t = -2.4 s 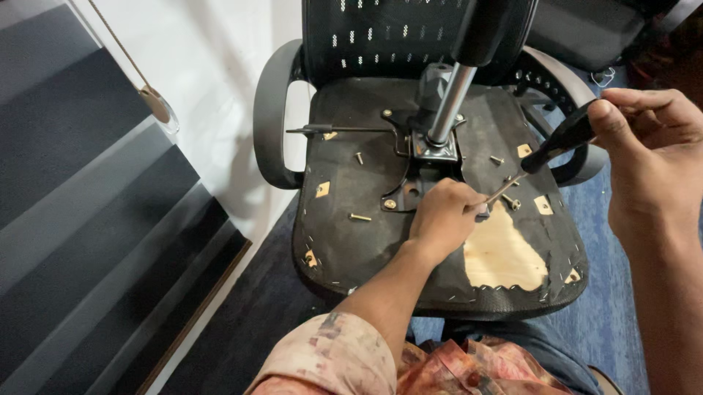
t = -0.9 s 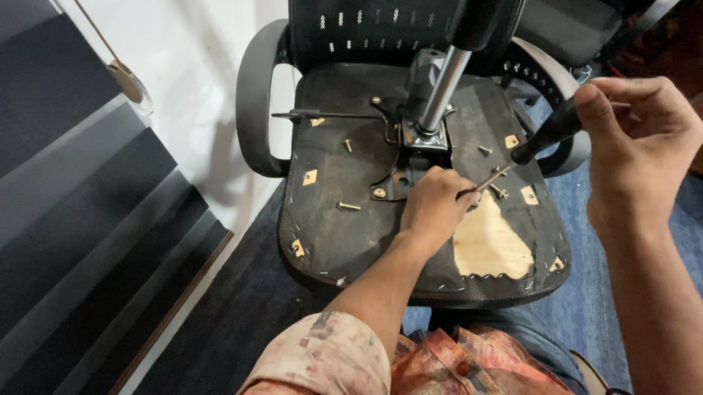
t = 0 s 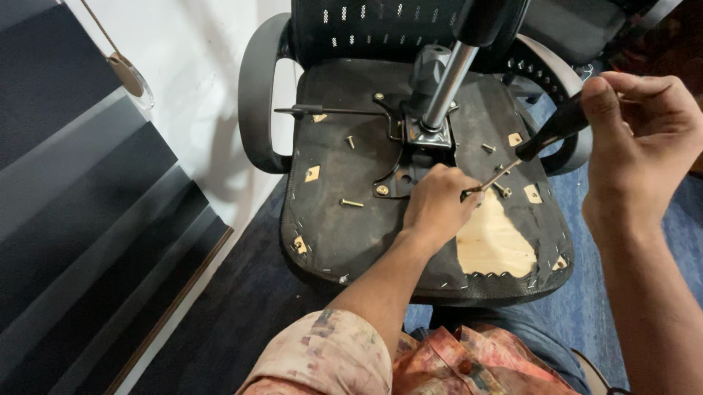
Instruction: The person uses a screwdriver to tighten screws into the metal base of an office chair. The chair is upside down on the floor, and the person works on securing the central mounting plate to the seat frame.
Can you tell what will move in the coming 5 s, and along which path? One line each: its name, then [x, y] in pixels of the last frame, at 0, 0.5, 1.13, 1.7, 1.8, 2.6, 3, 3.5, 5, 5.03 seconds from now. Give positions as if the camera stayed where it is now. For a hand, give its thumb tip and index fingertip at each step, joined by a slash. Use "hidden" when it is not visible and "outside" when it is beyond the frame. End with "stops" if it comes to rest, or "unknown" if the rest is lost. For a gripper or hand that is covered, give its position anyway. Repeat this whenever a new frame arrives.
right hand: [597, 80]/[606, 78] [595, 83]/[606, 80] [617, 91]/[618, 86] [588, 82]/[607, 73] [586, 84]/[607, 82] [592, 78]/[607, 77] [585, 85]/[594, 81] [606, 79]/[605, 82] [582, 89]/[611, 93] [583, 90]/[610, 93]

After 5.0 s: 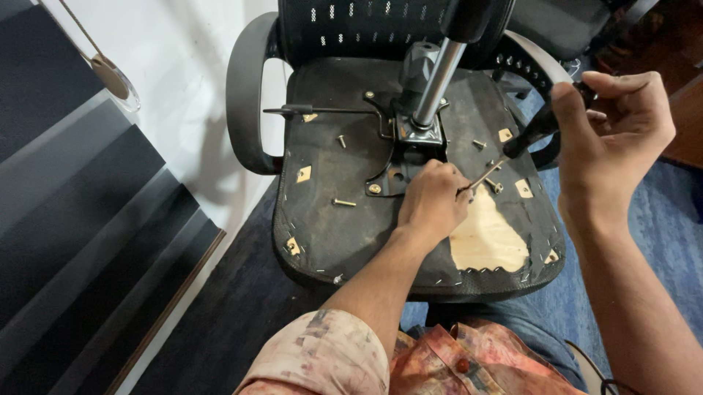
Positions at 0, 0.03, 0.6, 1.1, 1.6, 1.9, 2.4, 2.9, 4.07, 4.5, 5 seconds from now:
right hand: [566, 83]/[594, 87] [567, 84]/[593, 87] [584, 82]/[593, 81] [575, 89]/[585, 88] [561, 92]/[580, 92] [581, 84]/[585, 82] [567, 88]/[577, 83] [565, 93]/[583, 93] [567, 87]/[576, 83] [573, 91]/[587, 86] [557, 94]/[582, 93]

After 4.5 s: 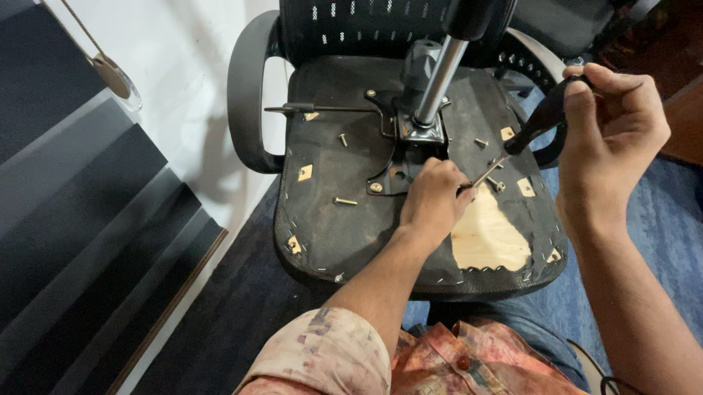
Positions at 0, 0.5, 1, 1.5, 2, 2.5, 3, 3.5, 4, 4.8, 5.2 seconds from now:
right hand: [576, 89]/[590, 84] [559, 92]/[584, 91] [568, 80]/[587, 83] [579, 83]/[585, 79] [573, 88]/[587, 90] [570, 88]/[590, 93] [557, 88]/[588, 92] [555, 88]/[580, 85] [572, 80]/[583, 89] [585, 80]/[589, 81] [581, 91]/[590, 90]

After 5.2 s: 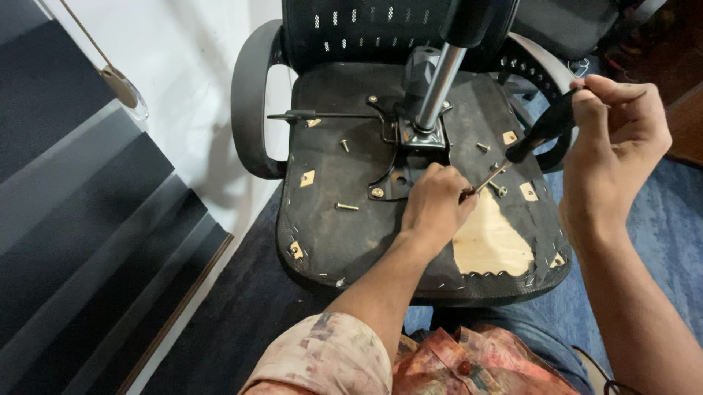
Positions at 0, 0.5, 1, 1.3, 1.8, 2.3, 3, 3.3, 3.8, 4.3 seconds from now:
right hand: [582, 94]/[591, 93] [587, 89]/[596, 91] [575, 85]/[597, 91] [584, 86]/[591, 92] [567, 91]/[581, 93] [566, 87]/[577, 84] [573, 75]/[586, 87] [568, 85]/[581, 82] [564, 91]/[585, 88] [562, 95]/[569, 77]

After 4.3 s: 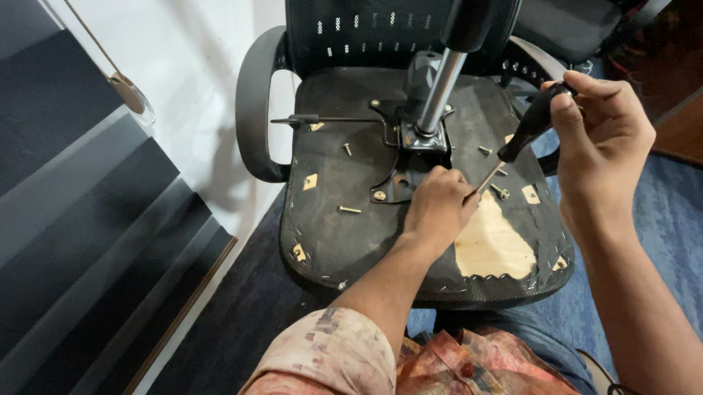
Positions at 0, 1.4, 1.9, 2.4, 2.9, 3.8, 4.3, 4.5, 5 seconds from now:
right hand: [560, 99]/[567, 82] [562, 93]/[567, 89] [558, 99]/[564, 93] [565, 104]/[576, 99] [564, 102]/[577, 97] [565, 98]/[577, 95] [560, 89]/[583, 100] [577, 84]/[589, 93] [580, 87]/[589, 93]

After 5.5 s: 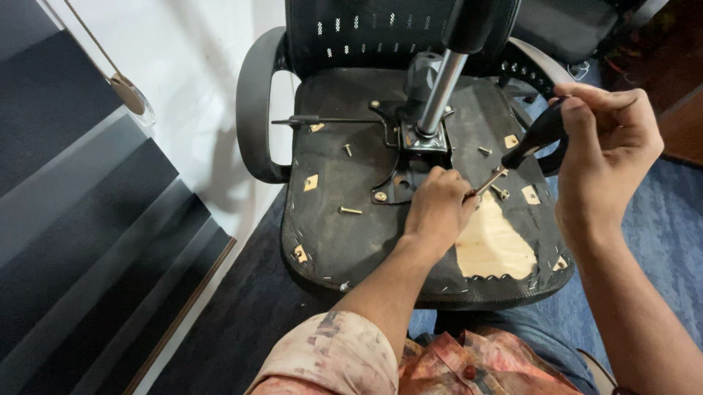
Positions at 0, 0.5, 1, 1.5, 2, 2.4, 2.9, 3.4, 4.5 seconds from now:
right hand: [575, 94]/[587, 104] [573, 107]/[580, 108] [565, 101]/[579, 103] [570, 99]/[577, 94] [566, 92]/[581, 92] [555, 93]/[569, 91] [570, 90]/[579, 95] [565, 92]/[576, 93] [563, 99]/[573, 95]

